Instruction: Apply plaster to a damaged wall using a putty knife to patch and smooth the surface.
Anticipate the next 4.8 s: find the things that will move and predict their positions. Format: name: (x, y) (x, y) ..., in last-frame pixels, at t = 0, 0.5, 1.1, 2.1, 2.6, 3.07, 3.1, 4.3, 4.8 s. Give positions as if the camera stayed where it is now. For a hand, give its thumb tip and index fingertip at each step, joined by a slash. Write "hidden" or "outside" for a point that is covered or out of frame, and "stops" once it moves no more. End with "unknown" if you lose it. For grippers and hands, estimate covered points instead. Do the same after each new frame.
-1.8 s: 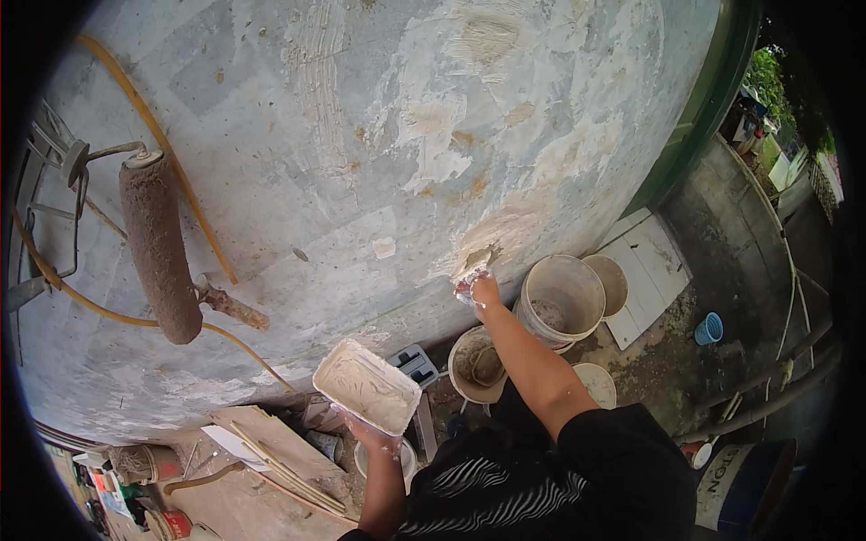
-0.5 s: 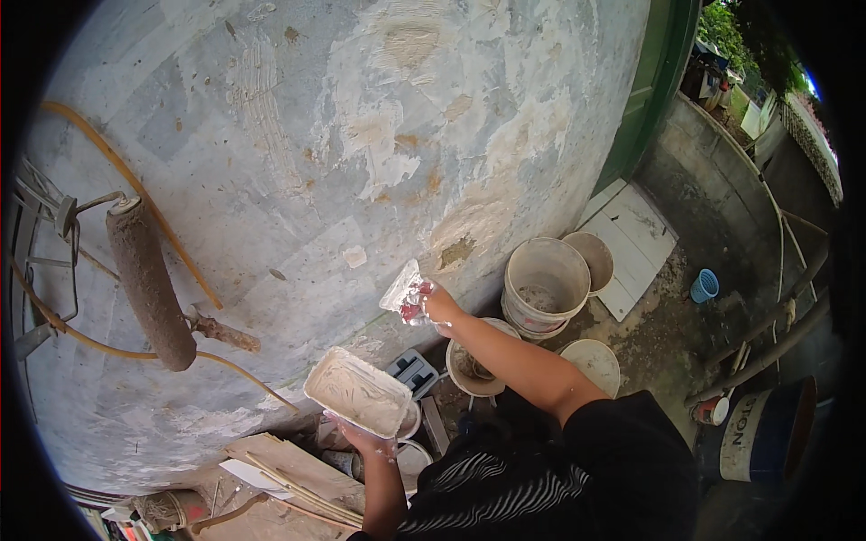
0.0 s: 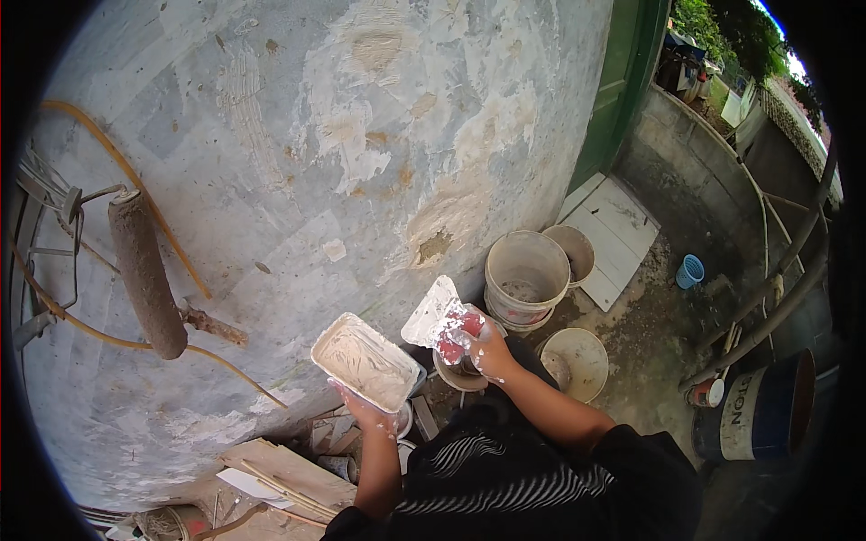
white rectangular plaster tub: (364, 362) (355, 370) (357, 381) (379, 367) (421, 355) (413, 364) (410, 366) (377, 370) (413, 351)
red-handled putty knife: (445, 322) (434, 335) (415, 356) (440, 354) (479, 325) (470, 334) (468, 337) (437, 359) (473, 329)
left hand: (331, 380)/(344, 352) (323, 388)/(337, 358) (324, 396)/(336, 368) (347, 383)/(362, 352) (385, 377)/(398, 344) (377, 390)/(384, 354) (374, 392)/(381, 355) (344, 389)/(355, 357) (384, 374)/(391, 339)
right hand: (451, 332)/(453, 309) (448, 348)/(442, 328) (429, 370)/(421, 352) (453, 364)/(446, 351) (496, 338)/(487, 326) (491, 352)/(491, 322) (488, 354)/(487, 325) (455, 375)/(454, 345) (491, 340)/(480, 320)

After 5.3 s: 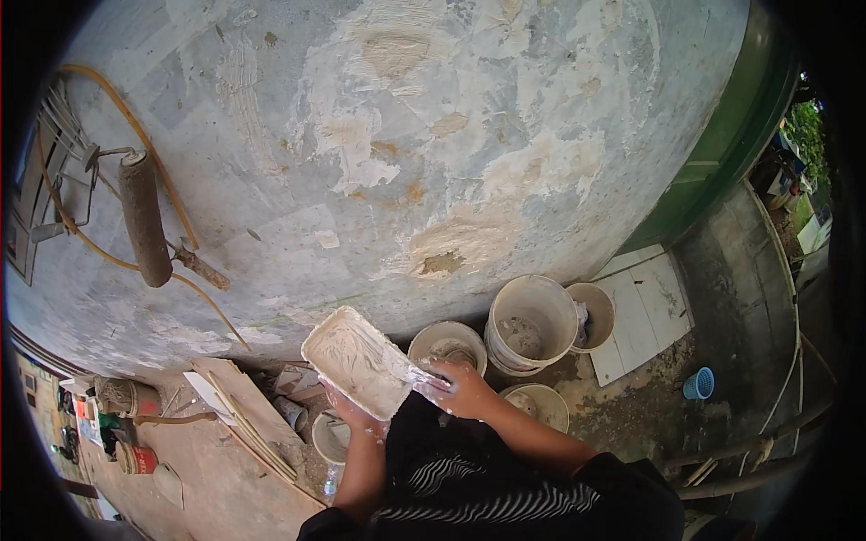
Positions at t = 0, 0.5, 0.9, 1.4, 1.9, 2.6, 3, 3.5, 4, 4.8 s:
white rectangular plaster tub: (359, 362) (367, 355) (374, 344) (355, 337) (365, 332) (369, 318) (360, 314) (350, 316) (400, 318) (355, 336)
red-handled putty knife: (413, 373) (421, 346) (426, 335) (420, 338) (429, 335) (463, 312) (459, 311) (452, 304) (465, 315) (635, 113)
left hand: (324, 375)/(340, 346) (329, 368)/(348, 342) (331, 357)/(353, 327) (315, 361)/(338, 321) (325, 353)/(348, 316) (324, 347)/(352, 304) (317, 349)/(342, 299) (311, 358)/(332, 306) (355, 317)/(389, 289) (320, 338)/(354, 313)
right hand: (423, 389)/(422, 365) (430, 361)/(427, 353) (437, 348)/(436, 341) (432, 352)/(429, 343) (440, 352)/(447, 347) (471, 327)/(469, 321) (471, 320)/(463, 315) (469, 308)/(461, 300) (482, 330)/(483, 320) (628, 128)/(632, 120)

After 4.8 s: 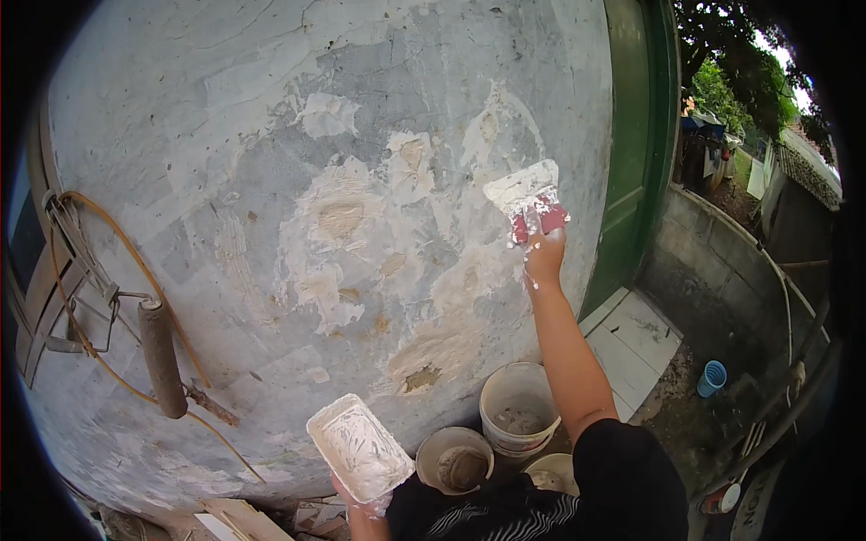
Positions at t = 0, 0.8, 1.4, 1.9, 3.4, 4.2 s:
red-handled putty knife: (529, 200) (516, 173) (486, 207) (472, 216) (496, 200) (485, 203)
right hand: (526, 215)/(528, 206) (514, 185)/(518, 183) (481, 210)/(486, 200) (481, 234)/(481, 218) (502, 229)/(499, 214) (488, 233)/(487, 222)

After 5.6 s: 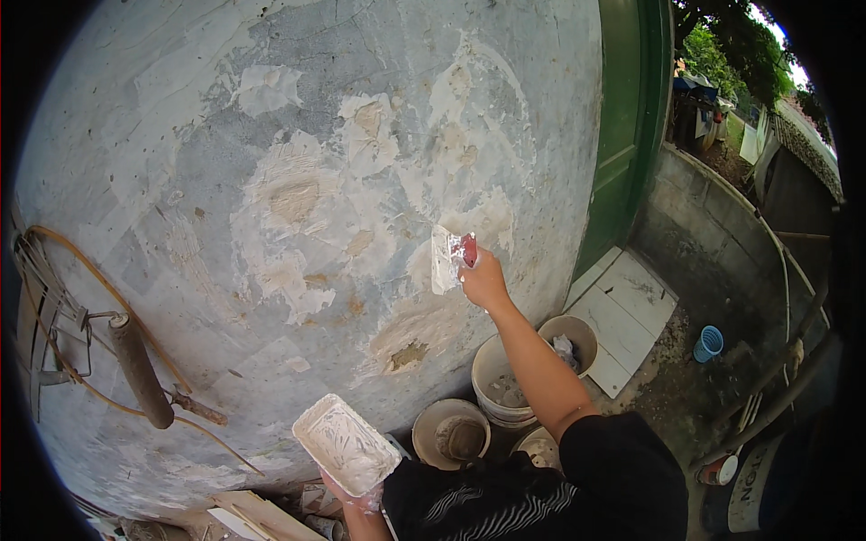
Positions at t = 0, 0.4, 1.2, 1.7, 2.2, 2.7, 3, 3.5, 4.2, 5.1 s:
white rectangular plaster tub: (346, 445) (351, 441) (357, 439) stops
left hand: (319, 452)/(335, 428) (324, 449)/(340, 424) (329, 447)/(347, 421) (326, 446)/(345, 421) (330, 445)/(349, 421) (333, 447)/(352, 423) (329, 450)/(347, 425) (334, 439)/(352, 415) (338, 441)/(357, 416) (333, 444)/(351, 420)

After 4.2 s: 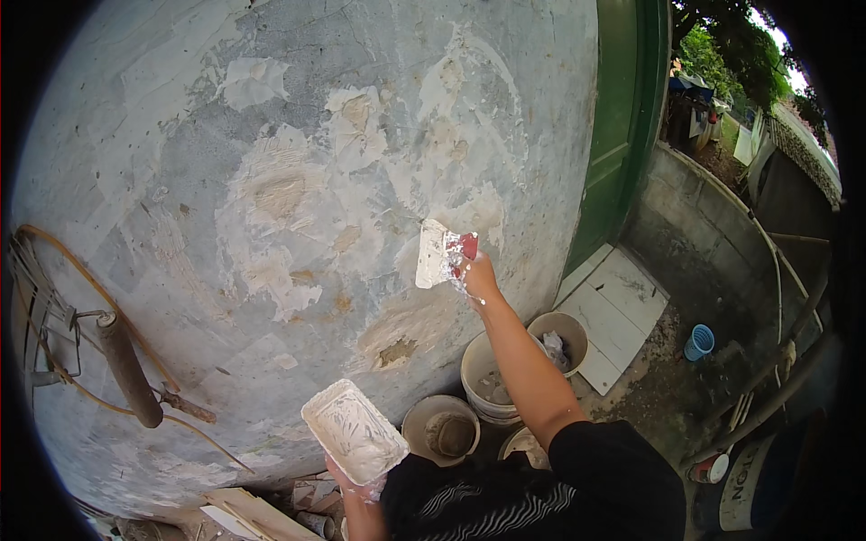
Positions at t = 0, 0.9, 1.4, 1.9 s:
red-handled putty knife: (445, 254) (444, 254) (442, 255) (426, 259)

